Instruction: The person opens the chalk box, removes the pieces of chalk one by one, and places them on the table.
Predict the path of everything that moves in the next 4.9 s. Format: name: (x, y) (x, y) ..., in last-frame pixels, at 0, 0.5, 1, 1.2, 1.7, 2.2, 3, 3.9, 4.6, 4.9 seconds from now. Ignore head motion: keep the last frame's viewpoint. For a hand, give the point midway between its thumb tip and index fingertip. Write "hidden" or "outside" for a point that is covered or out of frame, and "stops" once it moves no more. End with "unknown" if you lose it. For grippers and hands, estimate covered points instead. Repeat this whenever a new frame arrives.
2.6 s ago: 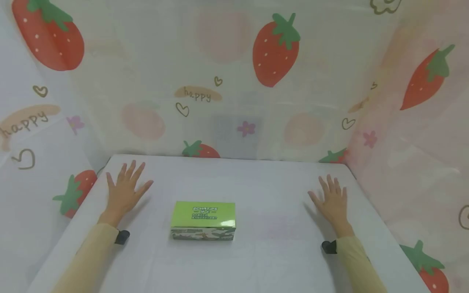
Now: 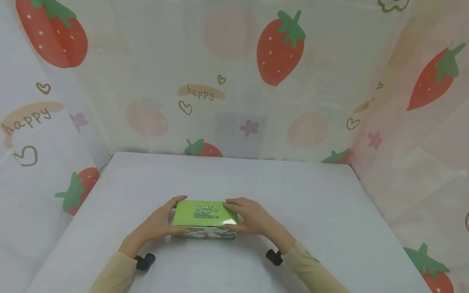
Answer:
right hand: (222, 210) (222, 210) (222, 209) (221, 208) (222, 208) (223, 200) (227, 188) (228, 173) (223, 178) (204, 197)

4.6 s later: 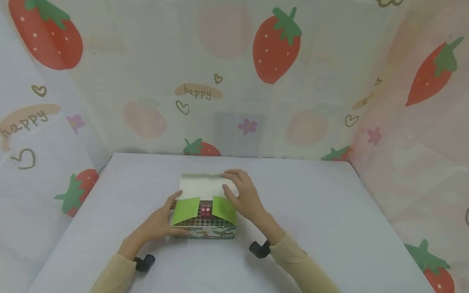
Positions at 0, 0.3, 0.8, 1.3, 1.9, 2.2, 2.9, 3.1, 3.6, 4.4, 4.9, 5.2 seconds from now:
left hand: (186, 206) (187, 207) (187, 208) (187, 208) (187, 208) (186, 208) (195, 201) (209, 202) (231, 209) (204, 199) (200, 207) (199, 206)
right hand: (221, 177) (201, 197) (189, 210) (203, 203) (219, 205) (221, 204) (223, 204) stops

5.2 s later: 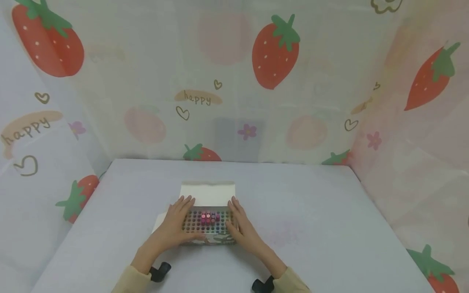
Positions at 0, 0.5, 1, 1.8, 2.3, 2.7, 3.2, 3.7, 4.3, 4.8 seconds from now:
magenta chalk stick: (218, 218) (218, 218) (218, 218) (218, 215) (218, 214) (227, 205) (246, 199) (262, 202) (271, 214) (271, 228)
right hand: (226, 207) (222, 210) (220, 209) (219, 208) (221, 202) (231, 194) (250, 188) (265, 190) (271, 202) (270, 215)

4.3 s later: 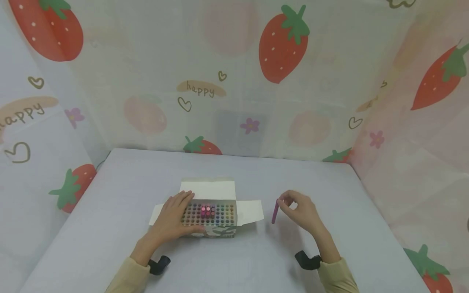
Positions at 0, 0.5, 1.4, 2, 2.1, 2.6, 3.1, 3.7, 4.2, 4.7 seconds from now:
magenta chalk stick: (276, 212) (274, 225) (272, 231) stops
right hand: (273, 198) (270, 211) (266, 214) (266, 212) (265, 208) (258, 189) (242, 188) (219, 195) (208, 200) (202, 201)

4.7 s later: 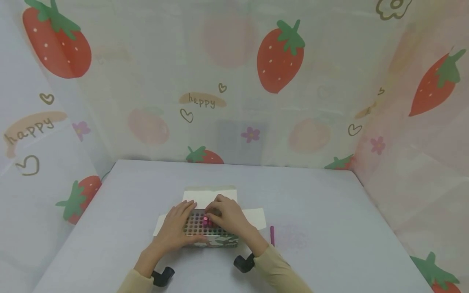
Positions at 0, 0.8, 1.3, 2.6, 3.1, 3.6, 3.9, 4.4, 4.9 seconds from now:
mauve chalk stick: hidden (209, 218) (207, 216) (209, 208) (219, 204) (234, 200) (242, 200) (258, 202) (273, 207)
right hand: (205, 209) (205, 208) (204, 208) (209, 195) (219, 191) (234, 187) (242, 187) (257, 187) (271, 192)

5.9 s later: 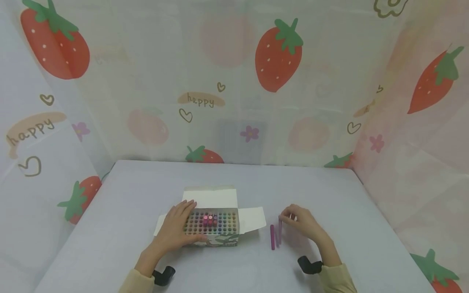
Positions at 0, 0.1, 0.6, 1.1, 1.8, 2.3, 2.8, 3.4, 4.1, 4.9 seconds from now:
pink chalk stick: (206, 221) (206, 221) (206, 221) (206, 221) (206, 221) (206, 221) (204, 221) (205, 222) (205, 218) (224, 206)
right hand: (274, 213) (274, 215) (271, 217) (268, 214) (252, 191) (223, 198) (205, 211) (204, 213) (205, 205) (225, 195)

